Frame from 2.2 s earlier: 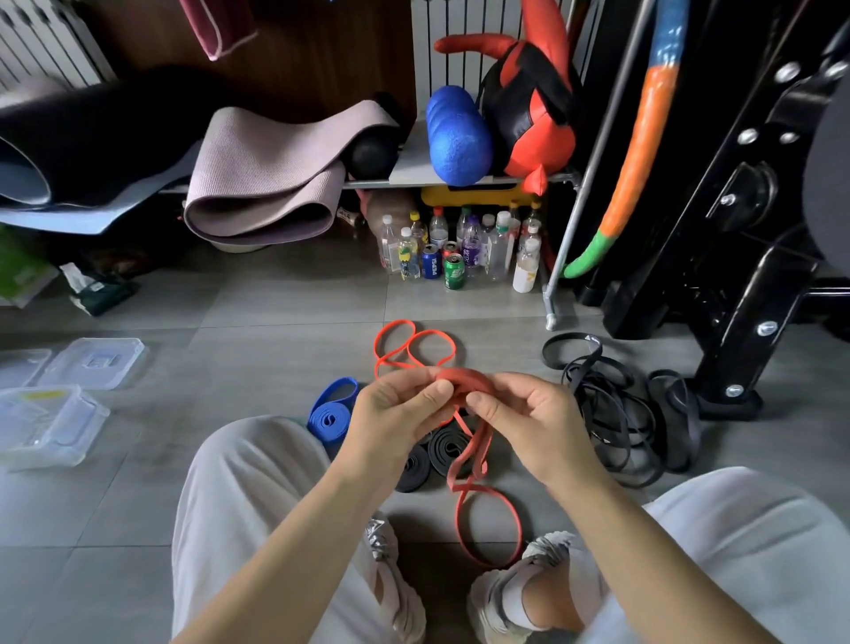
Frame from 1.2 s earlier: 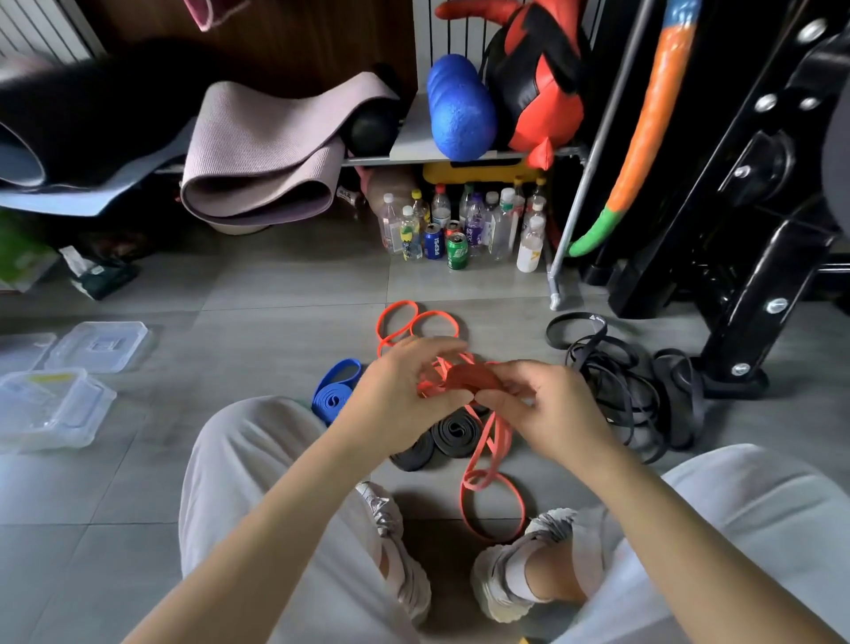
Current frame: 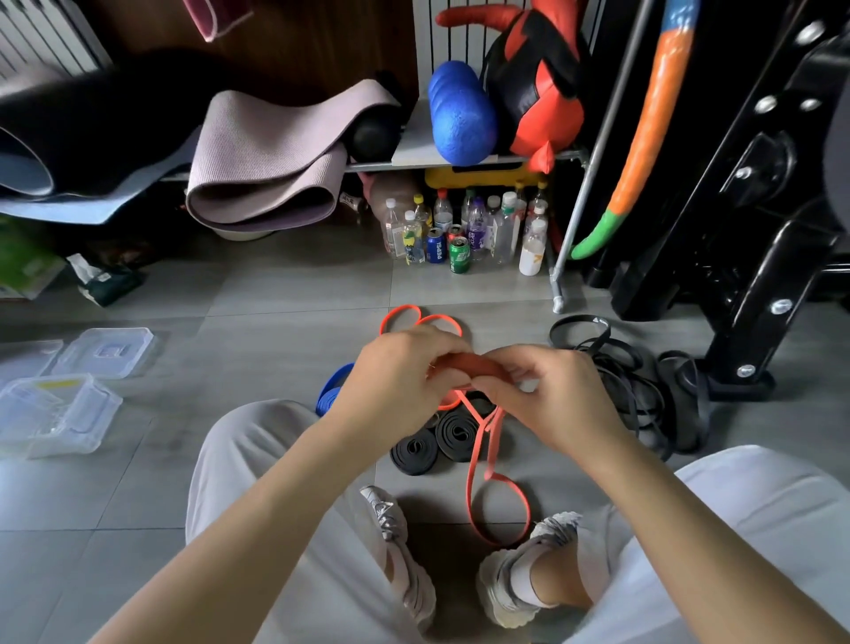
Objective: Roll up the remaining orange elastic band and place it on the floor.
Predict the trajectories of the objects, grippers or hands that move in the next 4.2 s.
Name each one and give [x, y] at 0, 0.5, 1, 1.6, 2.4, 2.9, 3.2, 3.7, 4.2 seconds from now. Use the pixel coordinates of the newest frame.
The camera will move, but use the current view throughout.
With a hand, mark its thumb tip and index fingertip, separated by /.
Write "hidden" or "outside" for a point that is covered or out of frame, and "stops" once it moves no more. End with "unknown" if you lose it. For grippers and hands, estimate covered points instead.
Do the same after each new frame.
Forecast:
wide orange elastic band: [470, 369] [471, 356] [467, 354] [463, 343] [455, 337] [471, 340] [474, 354] [474, 329] [465, 332]
left hand: [459, 368]/[478, 353] [465, 365]/[473, 348] [452, 352]/[472, 338] [456, 351]/[454, 329] [450, 338]/[460, 319] [465, 343]/[455, 304] [460, 343]/[495, 327] [456, 334]/[457, 305] [447, 322]/[473, 288]
right hand: [475, 380]/[470, 369] [476, 380]/[475, 360] [463, 375]/[462, 351] [474, 360]/[473, 346] [475, 360]/[475, 352] [478, 362]/[478, 344] [467, 366]/[470, 349] [486, 345]/[487, 325] [471, 360]/[471, 338]

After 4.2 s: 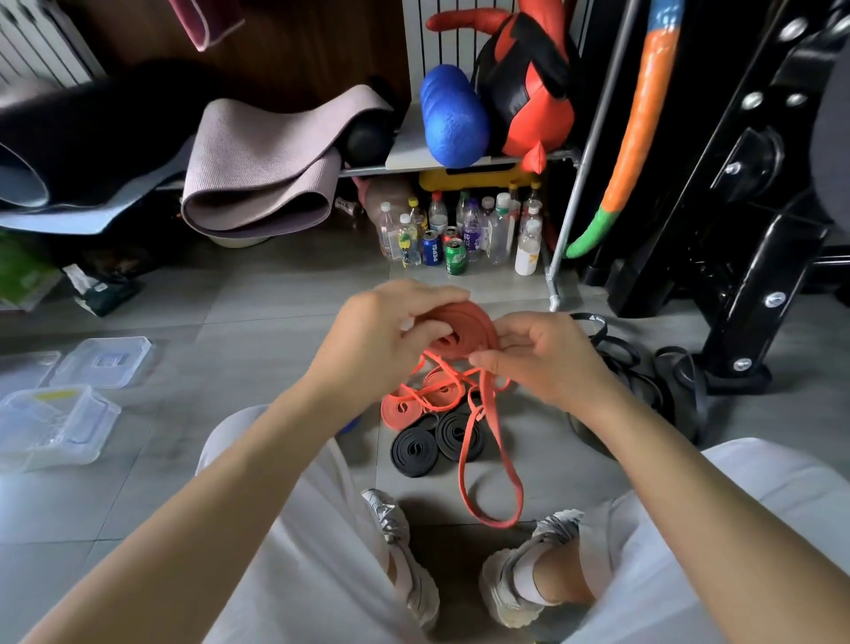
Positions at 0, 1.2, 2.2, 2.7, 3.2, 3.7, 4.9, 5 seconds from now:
wide orange elastic band: [460, 331] [449, 329] [454, 305] [434, 265] [397, 218] [453, 332] [477, 274] [473, 262]
left hand: [441, 321]/[466, 288] [414, 318]/[425, 309] [446, 305]/[453, 257] [417, 256]/[437, 202] [380, 213]/[383, 149] [440, 329]/[461, 292] [460, 274]/[479, 251] [456, 266]/[471, 235]
right hand: [467, 358]/[466, 337] [464, 344]/[461, 319] [472, 310]/[472, 290] [472, 334]/[475, 331] [504, 251]/[491, 258] [469, 348]/[464, 326] [484, 278]/[482, 260] [488, 278]/[484, 259]

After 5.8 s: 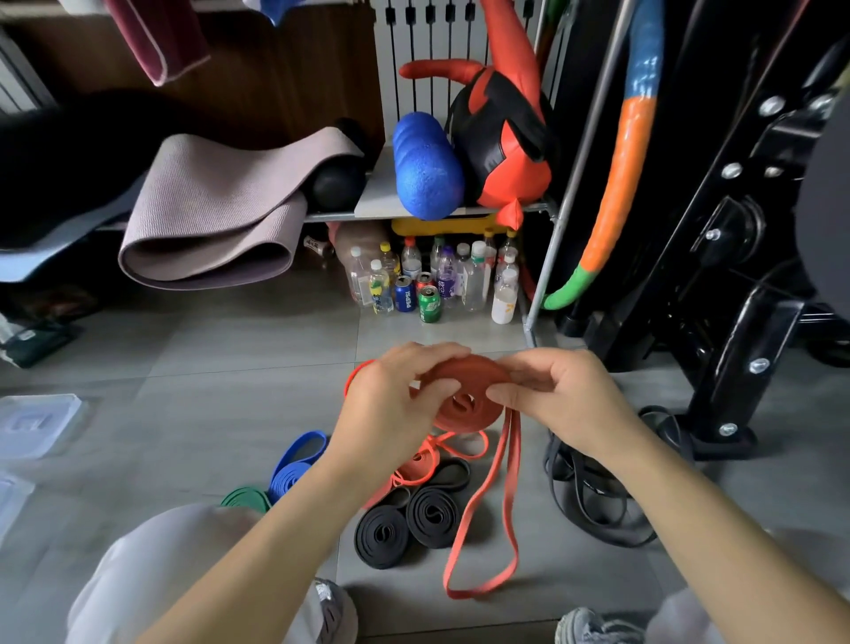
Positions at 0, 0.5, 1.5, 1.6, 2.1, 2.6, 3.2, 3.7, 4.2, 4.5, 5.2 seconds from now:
wide orange elastic band: [465, 393] [456, 406] [457, 415] [454, 421] [470, 389] [466, 403] [458, 383] [465, 428] [459, 401] [461, 396] [469, 438]
left hand: [450, 380]/[475, 353] [452, 406]/[459, 355] [453, 414]/[462, 363] [442, 407]/[459, 376] [441, 375]/[473, 343] [454, 398]/[472, 359] [422, 374]/[447, 338] [450, 416]/[465, 394] [428, 382]/[437, 359] [438, 390]/[431, 356] [464, 428]/[473, 390]
right hand: [484, 396]/[482, 367] [470, 415]/[467, 402] [468, 420]/[459, 409] [467, 419]/[459, 401] [491, 398]/[490, 370] [483, 404]/[475, 383] [481, 403]/[480, 378] [477, 426]/[467, 404] [487, 406]/[488, 378] [492, 400]/[492, 380] [480, 435]/[476, 416]

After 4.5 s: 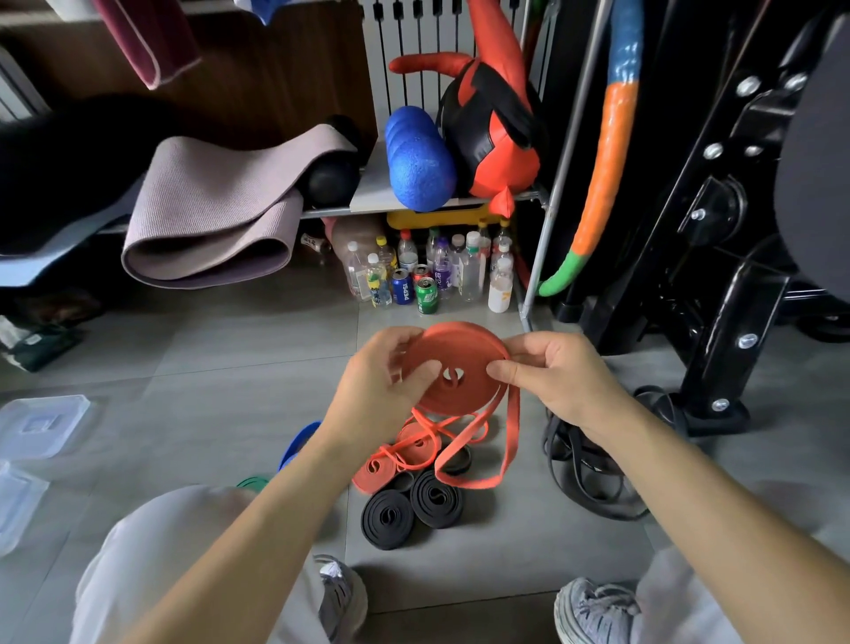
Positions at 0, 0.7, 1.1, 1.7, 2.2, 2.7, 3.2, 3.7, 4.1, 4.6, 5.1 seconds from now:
wide orange elastic band: [454, 369] [464, 408] [461, 386] [456, 375] [455, 379] [456, 383] [463, 397] [459, 373] [465, 375] [462, 416] [427, 377]
left hand: [433, 364]/[426, 333] [458, 398]/[466, 363] [437, 377]/[466, 332] [428, 367]/[455, 324] [430, 369]/[459, 328] [439, 373]/[439, 320] [440, 382]/[470, 343] [428, 364]/[440, 319] [434, 366]/[448, 326] [448, 376]/[466, 368] [411, 350]/[421, 332]
right hand: [484, 371]/[483, 352] [474, 406]/[470, 388] [478, 385]/[473, 360] [489, 374]/[489, 352] [485, 390]/[485, 364] [477, 390]/[474, 371] [484, 392]/[475, 367] [499, 368]/[491, 356] [497, 377]/[498, 360] [480, 399]/[477, 388] [497, 439]/[500, 418]

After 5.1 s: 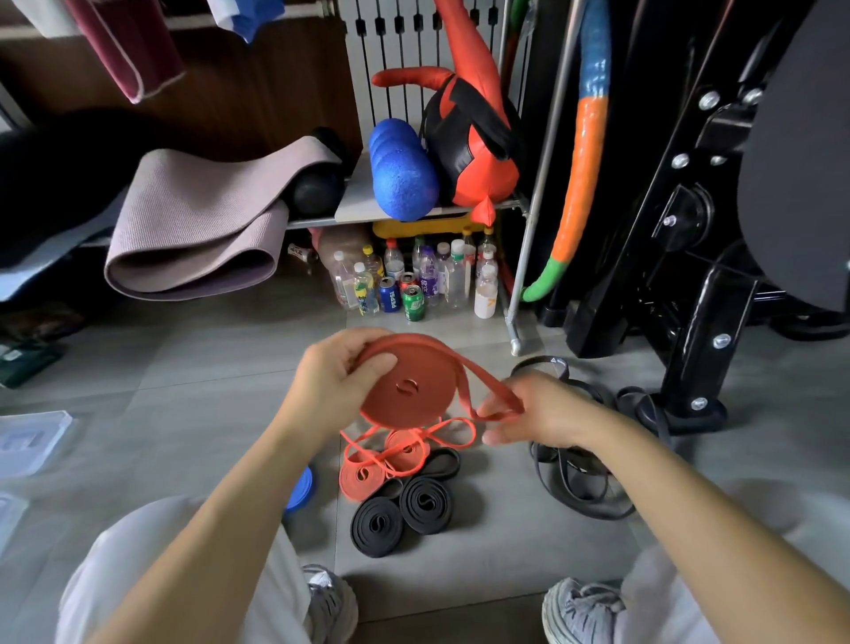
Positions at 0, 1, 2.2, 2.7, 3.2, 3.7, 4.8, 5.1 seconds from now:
wide orange elastic band: [408, 382] [413, 422] [438, 419] [453, 417] [436, 384] [440, 432] [426, 403] [417, 384]
left hand: [392, 356]/[400, 339] [415, 397]/[423, 378] [424, 393]/[436, 376] [440, 410]/[449, 371] [405, 368]/[419, 331] [438, 408]/[447, 389] [405, 377]/[414, 353] [399, 364]/[407, 339]
right hand: [477, 441]/[480, 420] [460, 439]/[462, 383] [469, 404]/[458, 387] [468, 403]/[461, 383] [480, 388]/[474, 363] [463, 423]/[455, 409] [450, 394]/[458, 367] [416, 378]/[441, 327]

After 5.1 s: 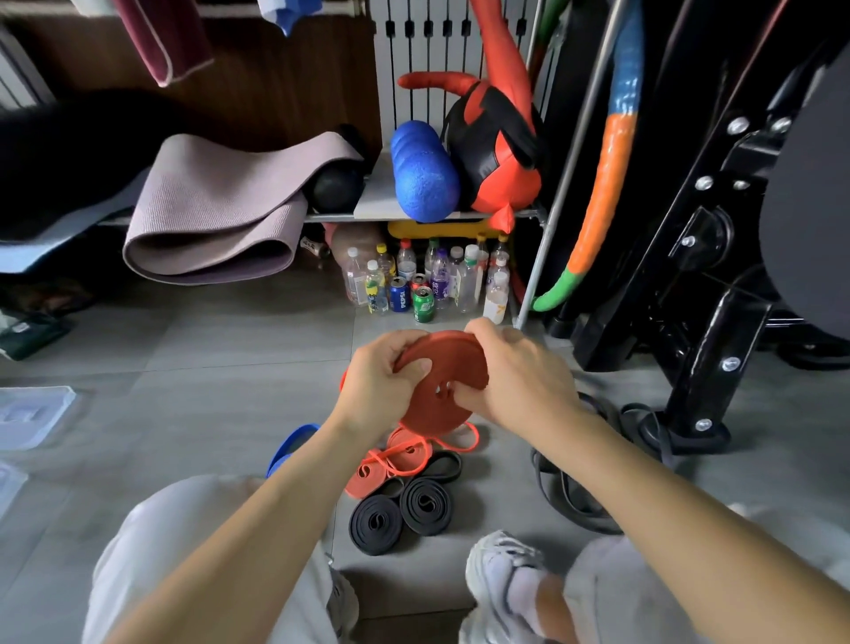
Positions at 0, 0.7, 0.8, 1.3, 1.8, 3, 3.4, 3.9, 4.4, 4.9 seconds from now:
wide orange elastic band: [441, 384] [415, 401] [413, 422] [410, 479] [424, 470] [454, 416] [463, 409] stops
thin bright orange elastic band: [396, 449] [396, 449] [396, 449] [396, 449] [386, 361] [378, 375] [378, 385] stops
left hand: [424, 363]/[434, 339] [414, 384]/[417, 380] [410, 407]/[413, 401] [396, 449]/[400, 451] [380, 445]/[387, 446] [405, 422]/[409, 407] [418, 426]/[411, 409] [412, 414]/[415, 407] [429, 427]/[429, 419] [442, 444]/[444, 441]
right hand: [441, 378]/[467, 329] [414, 395]/[433, 372] [413, 416]/[427, 397] [411, 474]/[426, 459] [423, 464]/[437, 458] [454, 410]/[468, 417] [464, 406]/[478, 411] stops

